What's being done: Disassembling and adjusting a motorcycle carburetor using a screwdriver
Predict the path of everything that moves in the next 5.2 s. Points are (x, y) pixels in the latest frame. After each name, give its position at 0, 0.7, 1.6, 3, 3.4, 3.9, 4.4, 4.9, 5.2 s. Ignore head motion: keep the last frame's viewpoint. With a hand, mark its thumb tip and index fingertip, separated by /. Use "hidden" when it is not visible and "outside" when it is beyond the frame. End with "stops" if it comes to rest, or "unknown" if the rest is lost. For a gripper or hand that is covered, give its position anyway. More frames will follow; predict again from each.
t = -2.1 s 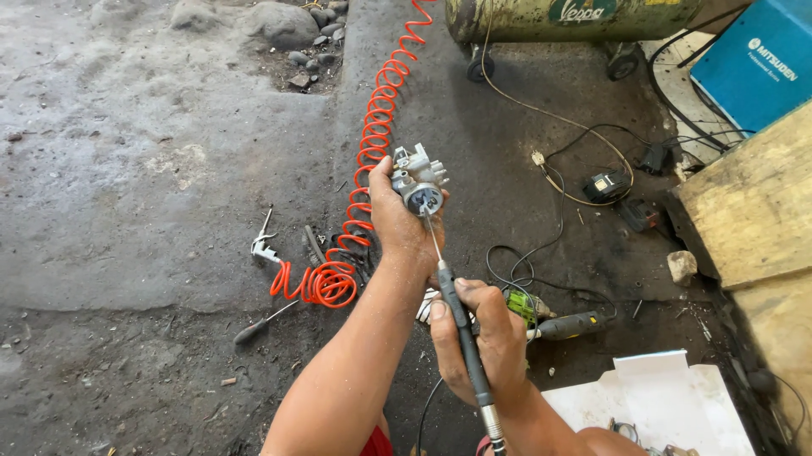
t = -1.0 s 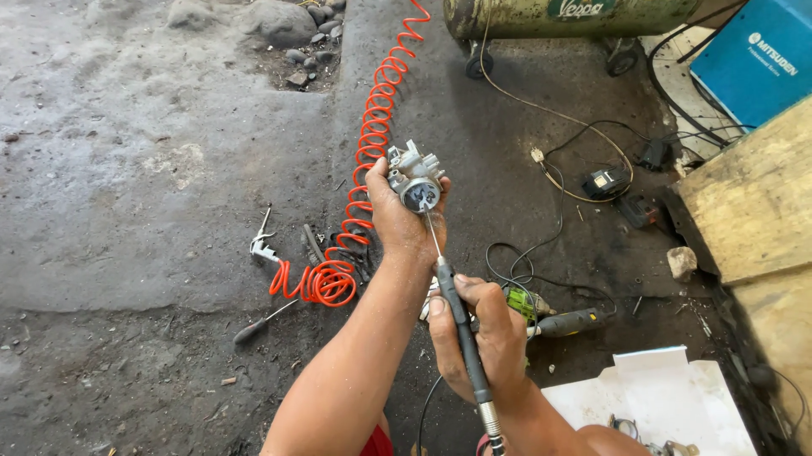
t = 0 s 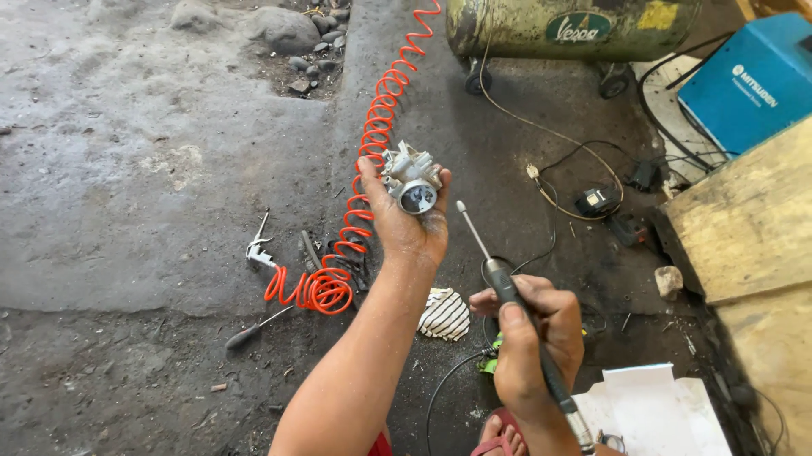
silver metal carburetor: (411, 177) (373, 164) (389, 173) (382, 164) (365, 164) (365, 169) (366, 172) (371, 175) (373, 175)
black flex-shaft grinder handpiece: (523, 323) (460, 297) (461, 301) (481, 298) (446, 259) (423, 280) (420, 276) (422, 275) (426, 272)
left hand: (362, 162)/(401, 155) (329, 148)/(364, 141) (355, 154)/(381, 149) (341, 142)/(361, 143) (325, 143)/(348, 144) (323, 144)/(352, 146) (329, 149)/(352, 148) (335, 152)/(357, 154) (338, 152)/(358, 153)
right hand: (512, 308)/(516, 293) (450, 281)/(458, 291) (449, 281)/(456, 292) (485, 296)/(466, 283) (443, 278)/(448, 264) (423, 291)/(425, 274) (420, 288)/(423, 272) stops

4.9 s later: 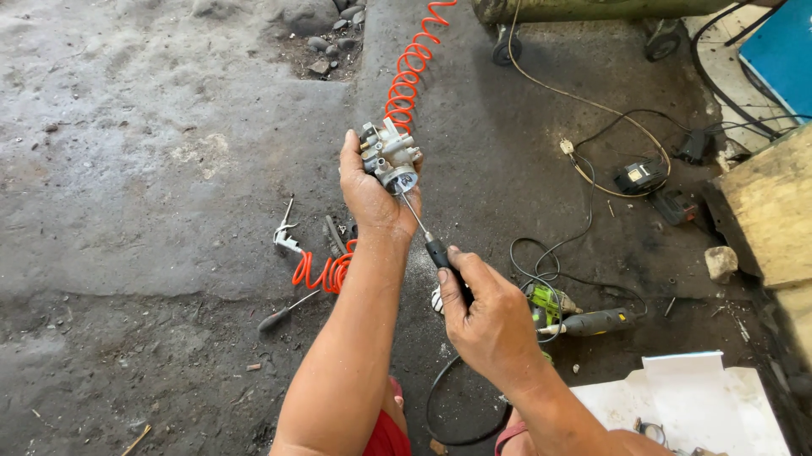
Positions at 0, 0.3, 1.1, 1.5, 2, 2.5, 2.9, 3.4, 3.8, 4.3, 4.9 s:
left hand: (352, 134)/(374, 135) (355, 134)/(375, 134) (360, 134)/(383, 131) (363, 134)/(386, 131) (367, 133)/(383, 136) stops

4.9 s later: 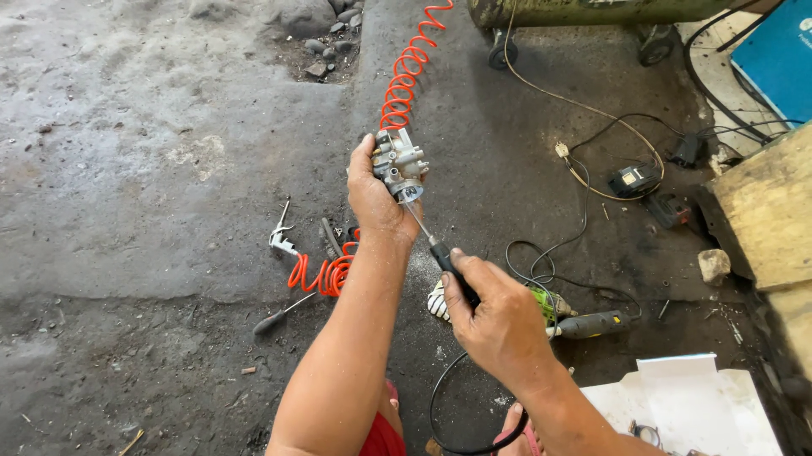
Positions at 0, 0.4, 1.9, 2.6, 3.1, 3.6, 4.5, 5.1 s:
silver metal carburetor: (400, 165) (396, 163) (394, 165) (395, 165) (376, 153) (384, 137) (398, 156) (406, 159)
black flex-shaft grinder handpiece: (449, 266) (453, 265) (448, 267) (450, 262) (462, 264) (468, 262) (459, 258) (459, 259)
left hand: (371, 138)/(383, 143) (367, 139)/(383, 141) (365, 142)/(381, 141) (366, 141)/(382, 141) (352, 146)/(376, 132) (352, 131)/(369, 122) (370, 132)/(390, 131) (379, 133)/(392, 132)
right hand: (448, 281)/(450, 257) (449, 282)/(453, 257) (446, 282)/(449, 257) (444, 279)/(446, 255) (458, 279)/(464, 255) (463, 277)/(471, 250) (457, 272)/(463, 246) (460, 271)/(466, 243)

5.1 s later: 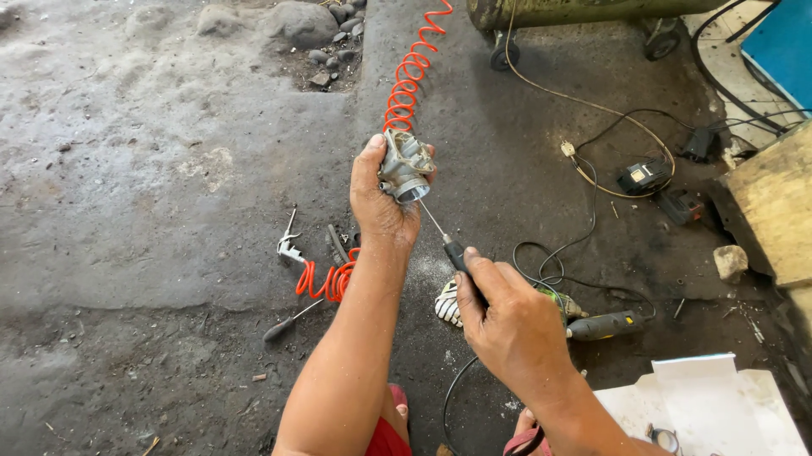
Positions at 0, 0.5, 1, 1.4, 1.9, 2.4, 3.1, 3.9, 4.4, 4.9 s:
silver metal carburetor: (406, 166) (411, 165) (415, 165) (416, 167) (416, 168) (416, 169) (413, 169) (413, 170) (388, 154) (390, 159)
black flex-shaft grinder handpiece: (462, 265) (465, 259) (463, 259) (462, 259) (462, 257) (463, 258) (468, 261) (462, 262) (517, 252) (467, 275)
left hand: (378, 141)/(392, 140) (387, 139)/(387, 147) (390, 139)/(387, 150) (391, 140)/(388, 150) (392, 138)/(388, 151) (393, 138)/(389, 154) (388, 138)/(385, 154) (387, 137)/(386, 152) (347, 133)/(377, 127) (355, 138)/(375, 132)
right hand: (462, 277)/(468, 249) (462, 276)/(468, 247) (462, 274)/(469, 245) (463, 275)/(469, 246) (462, 273)/(462, 255) (464, 271)/(464, 253) (468, 275)/(468, 255) (465, 275)/(463, 257) (511, 269)/(516, 245) (461, 287)/(467, 257)

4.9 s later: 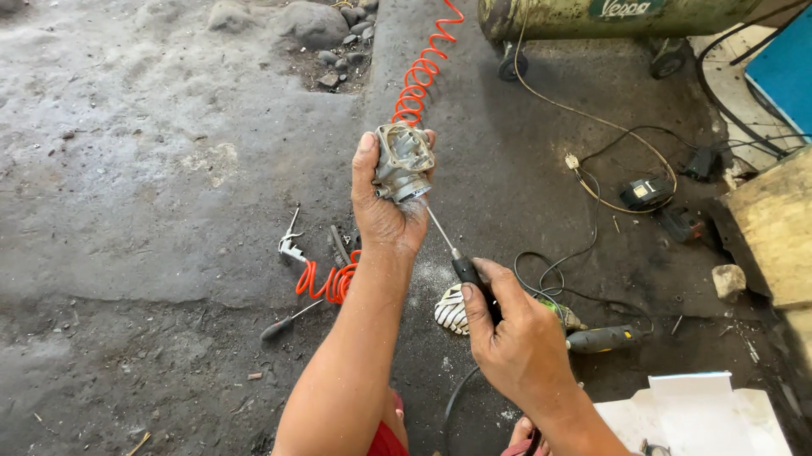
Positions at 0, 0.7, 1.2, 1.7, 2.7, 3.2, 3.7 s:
silver metal carburetor: (402, 162) (418, 169) (418, 172) (409, 168) (418, 255) (347, 244) (339, 217)
black flex-shaft grinder handpiece: (473, 281) (474, 275) (473, 277) (547, 264) (438, 186) (358, 286) (339, 259)
gray and yellow rotary tool motor: (603, 338) (603, 338) (603, 338) (595, 355) (590, 368) (604, 368) (596, 368)
left hand: (368, 139)/(388, 135) (384, 148)/(397, 150) (386, 147)/(410, 144) (389, 142)/(402, 142) (409, 221)/(414, 239) (333, 203)/(349, 202) (419, 363)/(433, 364)
right hand: (467, 293)/(474, 263) (472, 287)/(478, 263) (472, 289)/(479, 261) (526, 266)/(531, 240) (614, 371)/(619, 373) (586, 356)/(614, 384) (590, 363)/(601, 375)

